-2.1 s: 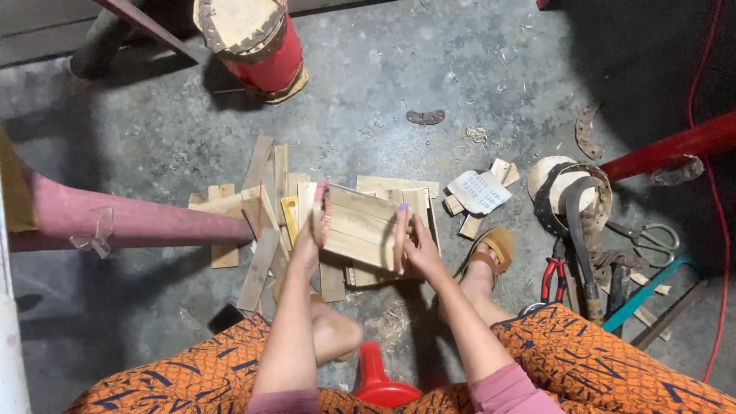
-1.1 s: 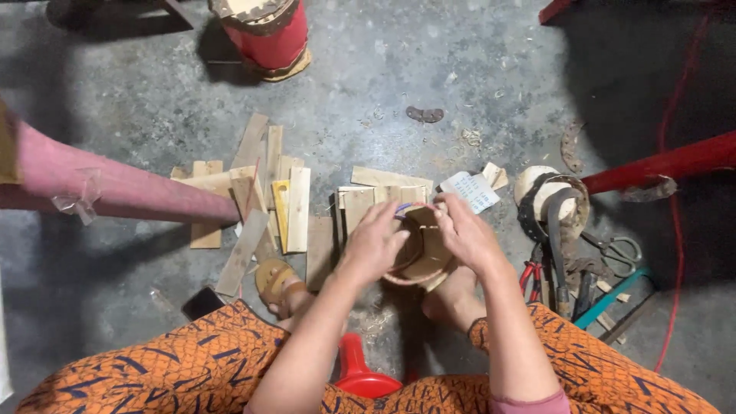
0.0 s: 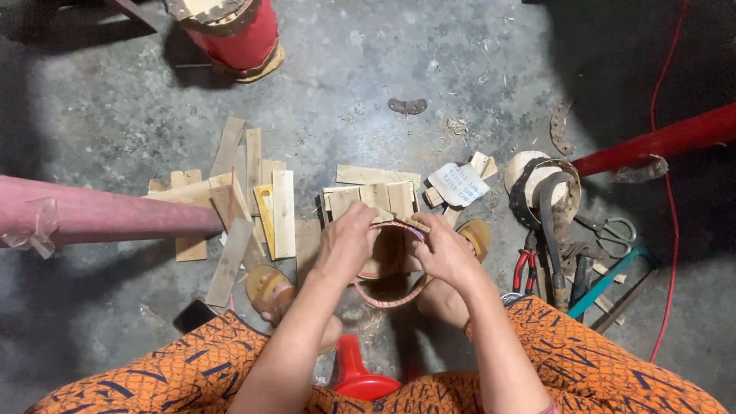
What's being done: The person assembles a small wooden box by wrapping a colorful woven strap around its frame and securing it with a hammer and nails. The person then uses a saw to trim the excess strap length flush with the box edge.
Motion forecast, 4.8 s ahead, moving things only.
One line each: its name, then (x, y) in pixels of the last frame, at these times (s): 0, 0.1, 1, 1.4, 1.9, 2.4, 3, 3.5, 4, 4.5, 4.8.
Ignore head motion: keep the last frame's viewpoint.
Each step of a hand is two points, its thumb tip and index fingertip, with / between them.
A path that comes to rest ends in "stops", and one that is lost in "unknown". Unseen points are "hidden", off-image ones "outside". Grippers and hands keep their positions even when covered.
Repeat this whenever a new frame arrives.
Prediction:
curved wooden slat frame with two string-wrapped hoops: (389, 255) (387, 255) (386, 253) (379, 256) (389, 237) (397, 242) (387, 241) (389, 236) (391, 239) stops
left hand: (376, 229)/(379, 217) (373, 229)/(381, 217) (351, 215)/(340, 187) (348, 263)/(340, 264) (340, 240)/(347, 223) (358, 269)/(362, 249) (359, 262)/(359, 245) (355, 269)/(354, 240) (362, 270)/(360, 242) (351, 255)/(356, 225) (339, 253)/(347, 221)
right hand: (417, 246)/(416, 217) (416, 246)/(414, 218) (418, 244)/(421, 201) (414, 239)/(418, 196) (450, 234)/(450, 213) (360, 252)/(356, 246) (374, 251)/(371, 241) (381, 248)/(376, 242) (371, 253)/(366, 252) (365, 259)/(361, 242) (363, 254)/(357, 234)

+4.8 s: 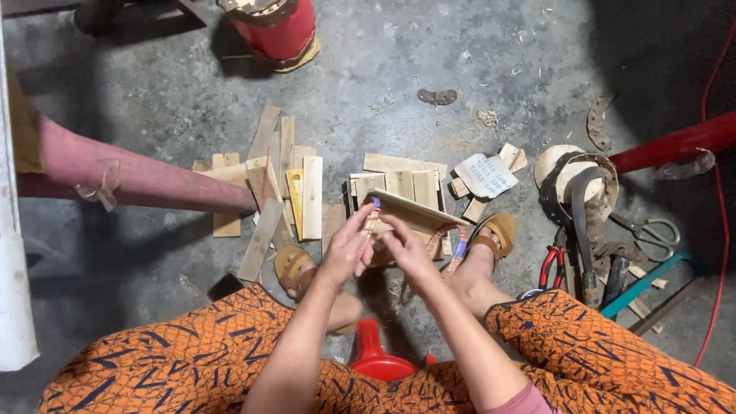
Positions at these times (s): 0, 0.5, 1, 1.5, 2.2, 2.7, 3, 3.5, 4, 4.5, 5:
curved wooden slat frame with two string-wrapped hoops: (414, 228) (410, 228) (414, 230) (418, 231) (419, 229) (431, 233) (431, 231) (433, 233) (429, 232) (430, 237) (414, 250)
left hand: (361, 233)/(371, 203) (359, 230)/(362, 220) (366, 237)/(379, 226) (369, 238)/(374, 228) (344, 218)/(354, 225) (376, 243)/(375, 222) (374, 237)/(377, 221) (380, 240)/(386, 227) (397, 253)/(390, 256) (382, 259)/(386, 224) (384, 247)/(387, 244)
right hand: (385, 236)/(380, 217) (378, 235)/(374, 238) (380, 242)/(382, 249) (377, 237)/(377, 245) (389, 233)/(390, 236) (393, 227)/(386, 229) (390, 236)/(384, 239) (393, 223)/(392, 231) (415, 205)/(407, 215) (425, 198)/(422, 208) (415, 196)/(415, 208)

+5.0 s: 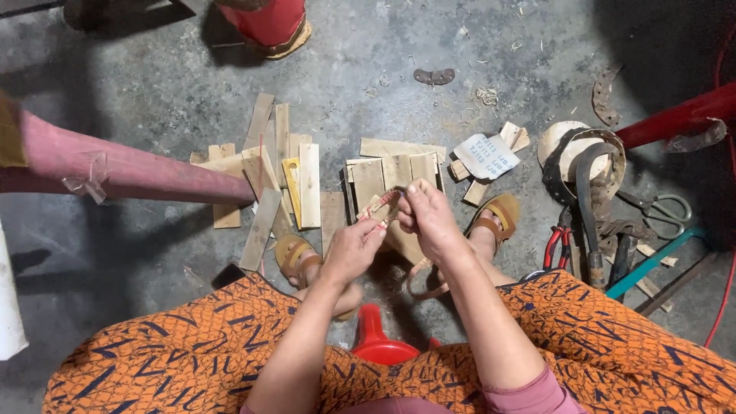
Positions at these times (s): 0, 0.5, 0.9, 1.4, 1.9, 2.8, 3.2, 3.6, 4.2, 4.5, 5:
left hand: (384, 235)/(387, 232) (377, 241)/(380, 242) (375, 248)/(372, 257) (382, 253)/(376, 255) (367, 241)/(378, 244) (370, 238)/(374, 233) (368, 240)/(371, 248) (372, 248)/(371, 251) (380, 243)/(375, 255) (372, 230)/(381, 223) (369, 227)/(374, 228)
right hand: (412, 183)/(412, 194) (399, 191)/(394, 205) (374, 186)/(371, 200) (400, 175)/(395, 189) (392, 169)/(390, 183) (379, 195)/(364, 188) (380, 192)/(366, 189) (382, 195)/(374, 192) (383, 200)/(380, 197) (402, 206)/(400, 204) (398, 225)/(386, 215)

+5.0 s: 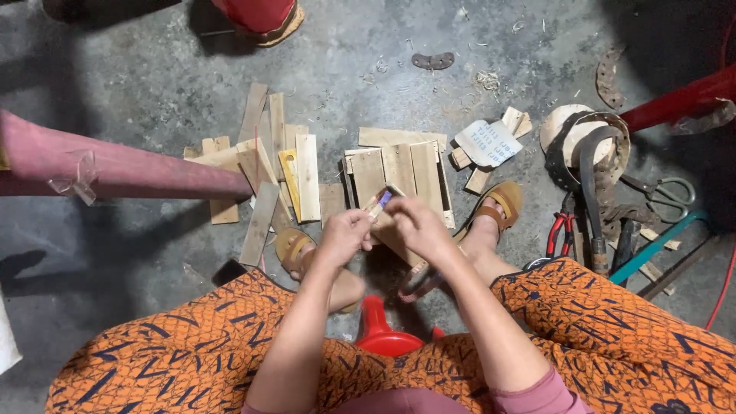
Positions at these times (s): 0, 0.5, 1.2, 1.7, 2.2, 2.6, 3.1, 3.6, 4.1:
curved wooden slat frame with two string-wrapped hoops: (407, 239) (414, 232) (417, 231) (414, 226) (418, 231) (417, 232) (413, 233) stops
left hand: (369, 221)/(374, 221) (368, 222)/(372, 226) (367, 226)/(378, 222) (358, 222)/(362, 230) (359, 224)/(369, 227) (364, 224)/(367, 234) (365, 224)/(372, 223) (355, 225)/(354, 225) (357, 232)/(358, 232)
right hand: (398, 218)/(386, 208) (377, 238)/(377, 234) (389, 204)/(384, 218) (394, 216)/(392, 229) (391, 218)/(387, 232) (394, 221)/(393, 227) (367, 204)/(368, 213) (390, 223)/(386, 226) (353, 227)/(356, 221)

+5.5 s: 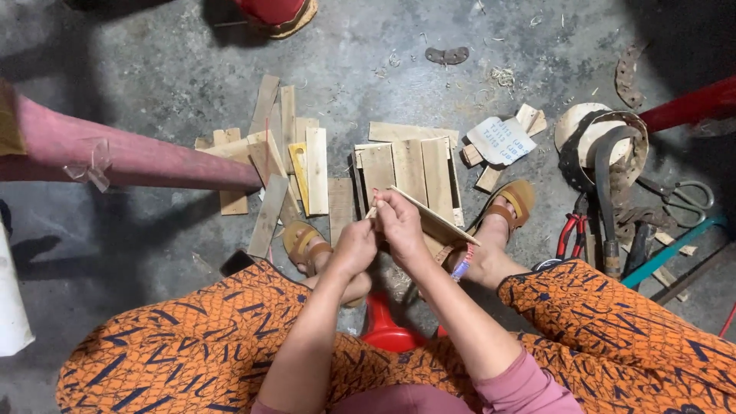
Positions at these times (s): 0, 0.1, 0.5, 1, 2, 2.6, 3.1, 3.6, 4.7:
left hand: (374, 232)/(376, 239) (370, 224)/(377, 232) (364, 221)/(373, 231) (376, 231)/(382, 235) (365, 230)/(375, 233) (369, 231)/(378, 241) (372, 234)/(381, 245) (375, 238)/(380, 235) (372, 241)/(386, 246)
right hand: (379, 204)/(369, 204) (393, 199)/(387, 195) (411, 213)/(409, 211) (371, 214)/(370, 214) (372, 225)/(364, 223) (385, 224)/(375, 223) (387, 223)/(384, 221) (369, 219)/(374, 229) (372, 227)/(370, 230)

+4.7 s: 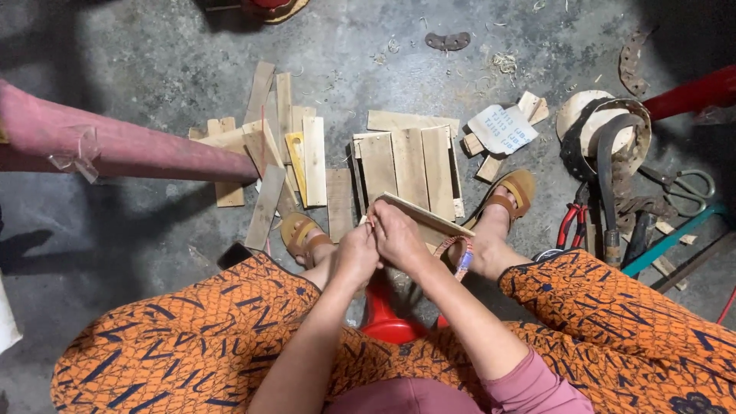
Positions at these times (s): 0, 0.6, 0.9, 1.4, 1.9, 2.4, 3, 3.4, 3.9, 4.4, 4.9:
left hand: (373, 232)/(386, 237) (367, 221)/(377, 217) (367, 221)/(375, 221) (371, 222)/(380, 220) (374, 222)/(383, 221) (375, 228)/(383, 224) (376, 229)/(386, 225) (378, 230)/(387, 221) (378, 230)/(385, 219) stops
right hand: (374, 218)/(372, 220) (383, 222)/(374, 223) (396, 228)/(387, 233) (394, 227)/(400, 230) (391, 213)/(389, 213) (387, 214)/(383, 216) (389, 217)/(392, 219) (393, 218)/(398, 219) (393, 219)/(392, 218) (381, 231)/(391, 238) (387, 237)/(391, 242)

